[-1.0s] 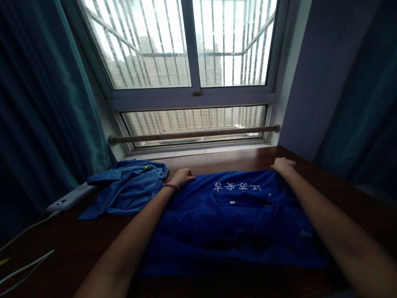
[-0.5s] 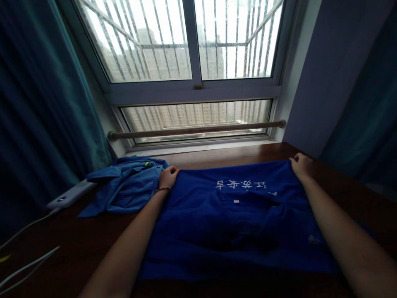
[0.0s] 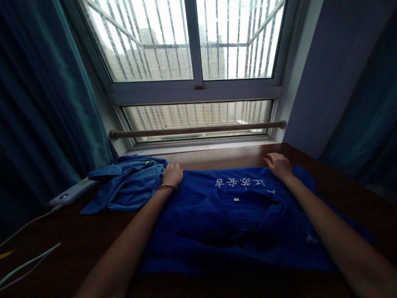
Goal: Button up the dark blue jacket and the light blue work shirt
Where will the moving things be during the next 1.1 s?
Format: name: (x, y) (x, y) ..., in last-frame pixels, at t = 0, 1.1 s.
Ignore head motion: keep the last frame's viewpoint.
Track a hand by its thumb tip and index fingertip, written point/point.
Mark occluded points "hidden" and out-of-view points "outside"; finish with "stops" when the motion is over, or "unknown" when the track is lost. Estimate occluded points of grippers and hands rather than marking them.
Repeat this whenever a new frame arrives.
left hand: (184, 171)/(180, 169) (198, 178)/(187, 173)
right hand: (266, 161)/(267, 156) (249, 177)/(244, 167)

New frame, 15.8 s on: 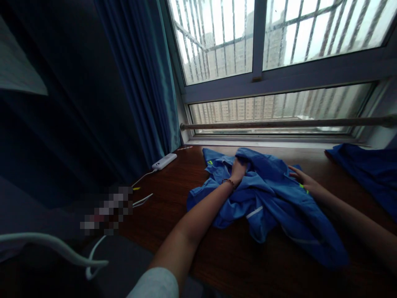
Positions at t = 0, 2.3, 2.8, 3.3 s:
light blue work shirt with neon stripes: (264, 195) (279, 203) (276, 229) (272, 179)
left hand: (245, 164)/(244, 159) (232, 164)/(232, 158) (231, 181)/(236, 175) (215, 142)/(211, 137)

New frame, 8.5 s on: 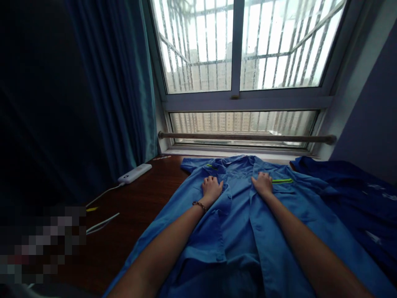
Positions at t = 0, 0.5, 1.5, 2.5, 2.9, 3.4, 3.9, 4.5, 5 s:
left hand: (223, 181)/(217, 180) (235, 186)/(243, 182) (232, 169)/(231, 172) (216, 156)/(212, 152) (222, 173)/(219, 167) (223, 174)/(222, 173) (229, 177)/(229, 178) stops
right hand: (254, 173)/(260, 173) (251, 181)/(255, 178) (258, 171)/(262, 171) (275, 155)/(269, 155) (248, 176)/(250, 173) (255, 172)/(254, 171) (261, 165)/(259, 168) (257, 165)/(255, 168) (266, 161)/(255, 164)

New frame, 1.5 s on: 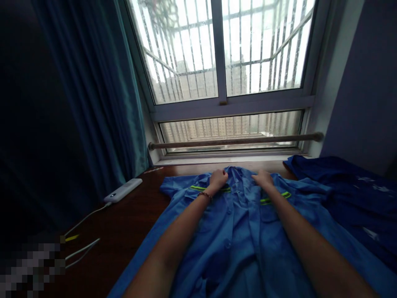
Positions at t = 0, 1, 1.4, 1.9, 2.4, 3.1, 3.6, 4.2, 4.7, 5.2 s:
light blue work shirt with neon stripes: (239, 232) (242, 236) (235, 238) (234, 239) (237, 241) (236, 240) (236, 240) (235, 241) (236, 240) (233, 239)
left hand: (225, 176)/(225, 179) (209, 164)/(204, 160) (217, 181)/(213, 175) (217, 182)/(217, 181) (224, 185)/(224, 186) stops
right hand: (253, 176)/(257, 175) (266, 158)/(260, 158) (243, 181)/(245, 178) (250, 177)/(249, 176) (254, 169)/(252, 173) (250, 170)/(249, 173) (259, 164)/(248, 169) (244, 167)/(235, 174) (231, 202)/(233, 197) (232, 177)/(233, 182)

